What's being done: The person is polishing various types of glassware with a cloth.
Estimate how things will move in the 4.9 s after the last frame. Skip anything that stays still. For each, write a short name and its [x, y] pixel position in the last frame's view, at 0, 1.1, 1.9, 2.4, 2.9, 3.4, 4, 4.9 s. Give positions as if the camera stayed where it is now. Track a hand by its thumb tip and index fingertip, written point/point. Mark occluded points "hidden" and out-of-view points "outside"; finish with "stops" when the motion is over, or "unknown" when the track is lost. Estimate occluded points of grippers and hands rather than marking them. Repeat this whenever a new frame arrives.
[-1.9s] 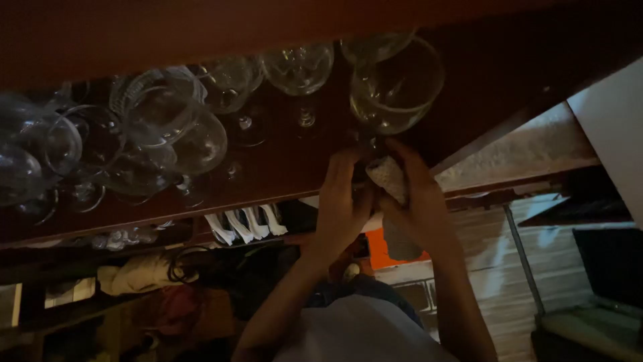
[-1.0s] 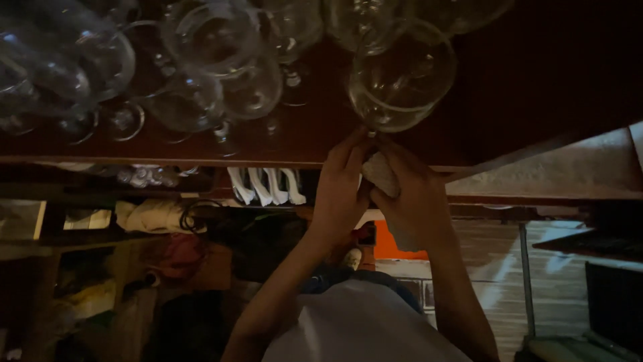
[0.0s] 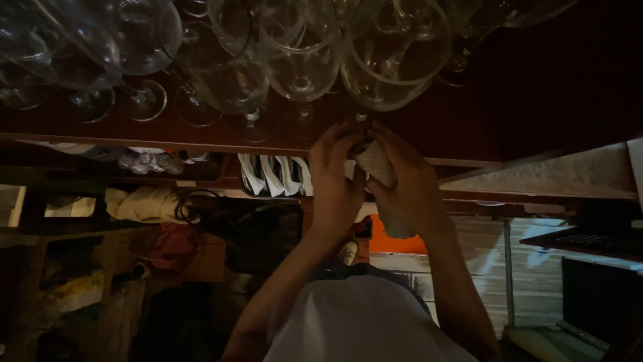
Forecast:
pale textured polishing cloth: [378, 168] [284, 163] [332, 173] [436, 192] [435, 182] [434, 212] [428, 210] [423, 187]
clear stemmed wine glass: [387, 68] [232, 68] [335, 81] stops
large clear tall wine glass: [532, 12] [532, 12] [532, 12] [532, 12] [532, 12] [467, 37] [479, 38] [489, 48]
left hand: [360, 166]/[359, 135] [277, 161]/[252, 119] [309, 170]/[305, 153] [414, 171]/[412, 142] [415, 150]/[425, 118] [412, 155]/[441, 107] [411, 160]/[431, 117] [410, 167]/[430, 119]
right hand: [368, 183]/[373, 127] [283, 178]/[263, 123] [318, 175]/[318, 128] [422, 149]/[443, 129] [424, 148]/[447, 120] [414, 152]/[426, 114] [411, 156]/[421, 130] [421, 165]/[437, 131]

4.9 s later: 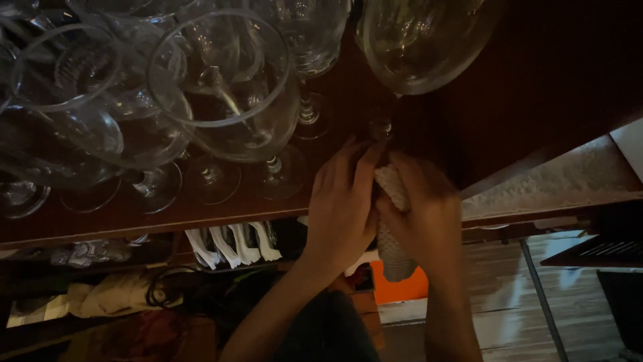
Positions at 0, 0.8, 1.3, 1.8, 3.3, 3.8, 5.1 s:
pale textured polishing cloth: [393, 221] [414, 225] [425, 236] [434, 248] [479, 291] [409, 310] [337, 280]
large clear tall wine glass: [424, 45] [440, 44] [434, 69] [444, 94] [443, 167] [375, 215] [326, 268]
left hand: [373, 198]/[378, 140] [393, 199]/[394, 145] [397, 220]/[395, 172] [408, 217]/[407, 173] [490, 248]/[395, 157] [413, 297]/[295, 191] [345, 332]/[310, 231]
right hand: [385, 194]/[392, 151] [404, 187]/[409, 144] [422, 189]/[429, 159] [421, 187]/[424, 156] [510, 215]/[518, 181] [437, 230]/[435, 194] [338, 274]/[330, 250]

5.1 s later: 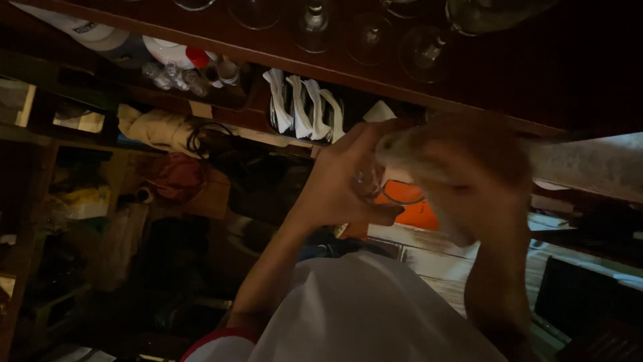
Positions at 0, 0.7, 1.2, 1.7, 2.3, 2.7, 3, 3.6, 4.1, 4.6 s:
pale textured polishing cloth: [417, 166] [406, 182] [444, 158] [419, 157] [398, 176] [394, 177] [394, 174] [394, 166] [397, 162] [477, 136]
large clear tall wine glass: [387, 166] [404, 170] [399, 160] [387, 156] [390, 166] [388, 168] [387, 168] [384, 163] [390, 160] [390, 148]
left hand: [396, 212]/[402, 124] [426, 210]/[429, 125] [403, 199]/[422, 113] [395, 193]/[402, 108] [409, 194]/[430, 133] [401, 199]/[427, 134] [400, 205]/[435, 145] [398, 194]/[411, 120] [407, 189]/[415, 114] [429, 182]/[406, 101]
right hand: [418, 162]/[424, 139] [423, 174]/[424, 178] [444, 178]/[466, 133] [459, 187]/[448, 142] [402, 171]/[404, 169] [401, 194]/[391, 183] [423, 196]/[409, 175] [420, 164]/[400, 147] [408, 169]/[399, 152] [541, 154]/[559, 128]

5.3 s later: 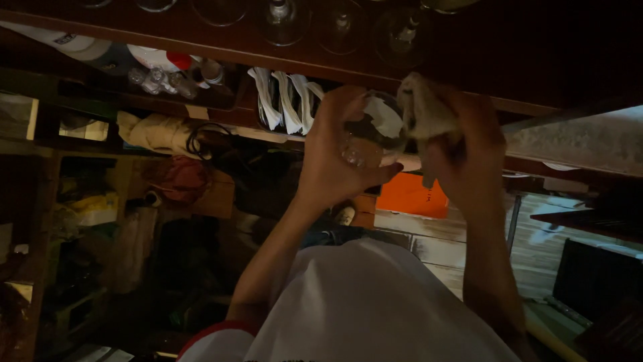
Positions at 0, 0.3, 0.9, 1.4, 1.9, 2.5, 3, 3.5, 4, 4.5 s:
pale textured polishing cloth: [427, 116] [412, 119] [404, 111] [401, 110] [428, 140] [388, 137] [374, 134] [383, 148] [376, 140] [402, 153]
large clear tall wine glass: [370, 131] [372, 133] [359, 117] [369, 128] [372, 155] [353, 135] [347, 155] [342, 157] [350, 162] [361, 160]
left hand: [399, 166]/[363, 86] [406, 168]/[360, 87] [387, 138]/[345, 79] [392, 163]/[360, 93] [388, 193]/[372, 119] [350, 153]/[332, 101] [338, 159]/[329, 97] [337, 135]/[336, 120] [354, 141]/[331, 133] [349, 147]/[348, 128]
right hand: [438, 137]/[442, 88] [429, 141]/[438, 112] [412, 157]/[436, 123] [421, 154]/[436, 115] [406, 146]/[394, 107] [387, 137]/[380, 108] [359, 134]/[354, 109] [370, 137]/[364, 116] [362, 131]/[359, 114] [412, 132]/[403, 131]

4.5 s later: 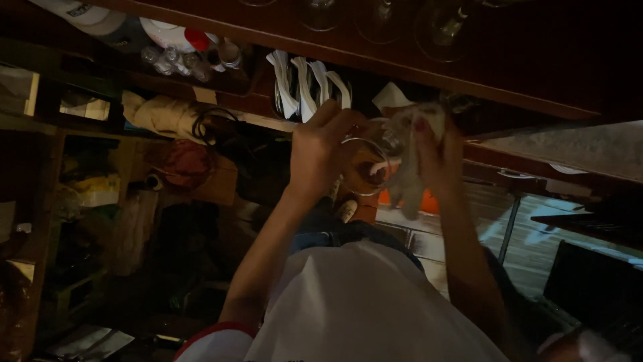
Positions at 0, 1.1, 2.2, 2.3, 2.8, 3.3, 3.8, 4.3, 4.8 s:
pale textured polishing cloth: [410, 151] [423, 153] [416, 117] [424, 120] [374, 163] [385, 174] [433, 153] [423, 169] [439, 165]
large clear tall wine glass: [370, 156] [365, 147] [375, 82] [381, 83] [376, 72] [380, 67] [420, 75] [458, 78] [474, 89]
left hand: [361, 141]/[361, 122] [380, 180]/[376, 111] [366, 132]/[341, 94] [369, 131]/[361, 98] [381, 165]/[364, 104] [369, 126]/[385, 105] [407, 137]/[395, 86] [429, 136]/[431, 93] [436, 145]/[436, 103]
right hand: [422, 130]/[412, 128] [413, 132]/[426, 104] [402, 136]/[407, 119] [408, 130]/[407, 119] [371, 155]/[390, 128] [378, 165]/[384, 145] [410, 152]/[428, 117] [403, 169]/[420, 131] [413, 150]/[437, 128]

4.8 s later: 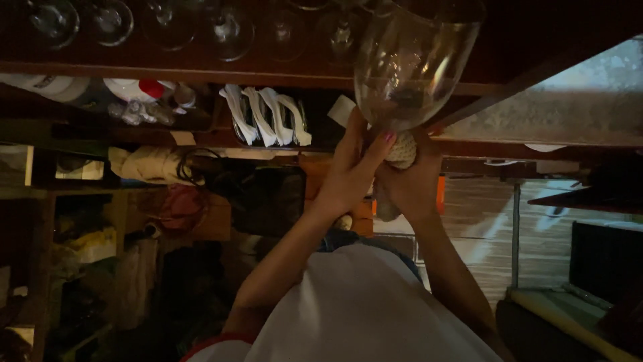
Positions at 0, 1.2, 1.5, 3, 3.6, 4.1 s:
pale textured polishing cloth: [399, 156] [422, 171] [426, 154] [417, 107] [412, 131] [406, 122]
large clear tall wine glass: [410, 78] [454, 62] [493, 69] [463, 36] [468, 13] [445, 15]
left hand: [388, 137]/[381, 98] [389, 143]/[391, 140] [395, 141]/[403, 119] [384, 122]/[385, 86] [390, 130]/[398, 94] [388, 136]/[391, 95]
right hand: [371, 147]/[389, 122] [401, 171]/[421, 145] [401, 127]/[410, 115] [400, 102]/[429, 76] [396, 133]/[419, 100] [394, 127]/[412, 87]

